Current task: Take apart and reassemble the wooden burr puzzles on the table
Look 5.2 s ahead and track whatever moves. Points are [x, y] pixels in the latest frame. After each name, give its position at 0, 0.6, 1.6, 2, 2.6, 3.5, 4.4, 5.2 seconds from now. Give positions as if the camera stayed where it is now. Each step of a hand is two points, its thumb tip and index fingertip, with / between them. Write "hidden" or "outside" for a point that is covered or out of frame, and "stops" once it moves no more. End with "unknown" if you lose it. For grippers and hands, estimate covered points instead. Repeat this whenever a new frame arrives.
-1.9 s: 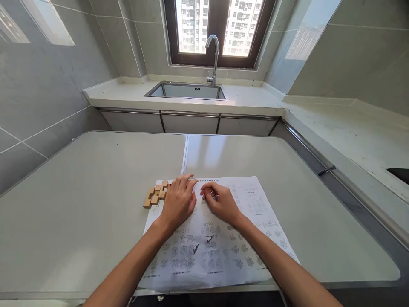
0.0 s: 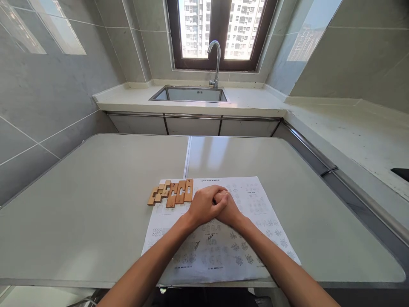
left hand: [227, 196]/[229, 194] [226, 198]/[228, 194] [226, 198]/[228, 195] [226, 198]/[228, 195] [226, 198]/[228, 195] [226, 198]/[228, 195] [201, 186]/[203, 184] [165, 183]/[162, 179]
right hand: [210, 203]/[211, 209] [209, 204]/[209, 209] [209, 204]/[209, 208] [209, 204]/[209, 208] [209, 204]/[209, 209] [210, 204]/[209, 209] [209, 200]/[203, 205] [208, 199]/[202, 205]

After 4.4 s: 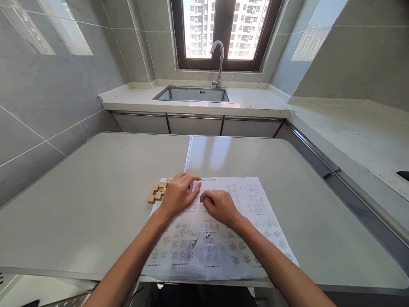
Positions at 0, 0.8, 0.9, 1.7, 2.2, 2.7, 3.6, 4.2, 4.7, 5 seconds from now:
light notched wooden puzzle bar: [159, 191] hidden hidden [227, 230] [231, 196] [231, 180] [232, 189] hidden hidden hidden
light notched wooden puzzle bar: [153, 194] hidden hidden [222, 229] [245, 211] [235, 186] [228, 198] [229, 193] stops
left hand: [200, 184]/[202, 183] [165, 180]/[162, 177] [161, 179]/[160, 178] [230, 226]/[241, 203] [239, 203]/[237, 184] [221, 180]/[222, 181] [220, 178]/[225, 186] [218, 176]/[221, 182] stops
right hand: [208, 199]/[202, 203] [207, 198]/[201, 203] [207, 198]/[200, 203] [218, 217]/[217, 215] [232, 192]/[229, 194] [227, 174]/[227, 178] [222, 186]/[223, 189] [226, 180]/[224, 187] stops

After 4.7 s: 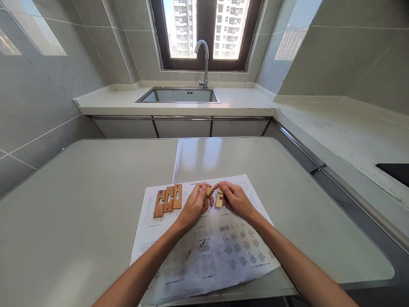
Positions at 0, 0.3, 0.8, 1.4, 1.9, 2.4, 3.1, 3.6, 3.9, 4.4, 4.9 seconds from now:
light notched wooden puzzle bar: [208, 192] [209, 192] [208, 191] [209, 192] [210, 192] [211, 199] [216, 192] stops
light notched wooden puzzle bar: hidden hidden [225, 197] [231, 190] [227, 192] [225, 195] [227, 190] [228, 187] [233, 184] [238, 180] [229, 185]
light notched wooden puzzle bar: [220, 200] [219, 200] [221, 209] [218, 206] stops
left hand: [208, 185]/[212, 189] [209, 186]/[213, 190] [207, 185]/[211, 190] [209, 185]/[212, 189] [210, 186]/[213, 189] [211, 189]/[214, 192] [216, 192]/[219, 198] [214, 190]/[217, 197] [213, 189]/[216, 194] stops
right hand: [220, 183]/[212, 190] [219, 185]/[212, 193] [215, 192]/[215, 200] [228, 179]/[225, 177] [229, 176]/[220, 178] [213, 200]/[210, 194] [220, 184]/[224, 191] [230, 181]/[231, 174] [232, 173]/[230, 173] [236, 169]/[232, 180] [230, 174]/[226, 179]

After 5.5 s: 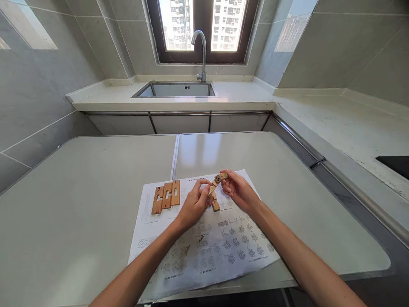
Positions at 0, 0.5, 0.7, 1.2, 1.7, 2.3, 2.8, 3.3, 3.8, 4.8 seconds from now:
light notched wooden puzzle bar: [212, 188] [207, 188] [208, 184] [209, 180] [208, 180] [210, 181] [213, 181] [214, 182] [215, 183] [209, 184]
light notched wooden puzzle bar: [221, 177] [215, 177] [213, 177] [210, 179] [209, 180] [209, 181] [209, 181] [209, 182] [210, 183] [211, 186]
right hand: [227, 171]/[222, 174] [224, 173]/[217, 178] [219, 178]/[216, 176] [212, 185]/[213, 182] [216, 180]/[211, 181] [216, 181]/[216, 182] [214, 185]/[218, 187] stops

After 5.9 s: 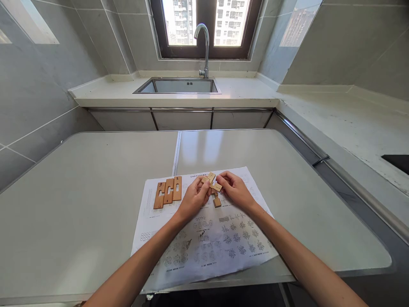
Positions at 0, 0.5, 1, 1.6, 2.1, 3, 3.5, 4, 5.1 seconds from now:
light notched wooden puzzle bar: [217, 200] [215, 195] [216, 191] [219, 184] [222, 181] [215, 179] [214, 181] [216, 181] [215, 185]
left hand: [212, 180]/[212, 186] [205, 176]/[200, 186] [203, 174]/[202, 177] [209, 180]/[210, 175] [205, 175]/[206, 173] [206, 177]/[206, 173] [220, 193]/[212, 176] [221, 196]/[215, 178] [213, 193]/[211, 175]
right hand: [217, 177]/[217, 182] [209, 204]/[207, 185] [215, 202]/[210, 181] [220, 185]/[212, 178] [218, 187]/[217, 175] [216, 184]/[211, 177] [217, 183]/[212, 178] [218, 186]/[213, 179] [209, 190]/[216, 194]

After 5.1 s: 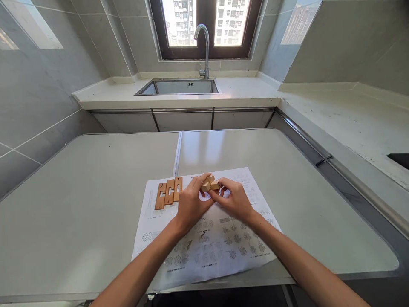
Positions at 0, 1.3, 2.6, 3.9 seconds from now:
light notched wooden puzzle bar: [206, 185] [212, 192] [241, 166] [238, 169]
light notched wooden puzzle bar: [210, 181] [213, 196] [241, 166] [238, 169]
light notched wooden puzzle bar: [215, 186] [214, 192] [241, 166] [238, 169]
left hand: [214, 193]/[212, 176] [220, 206]/[218, 183] [211, 201]/[219, 194] [188, 199]/[191, 189]
right hand: [210, 191]/[217, 195] [216, 182]/[216, 197] [240, 163]/[247, 169] [213, 189]/[222, 195]

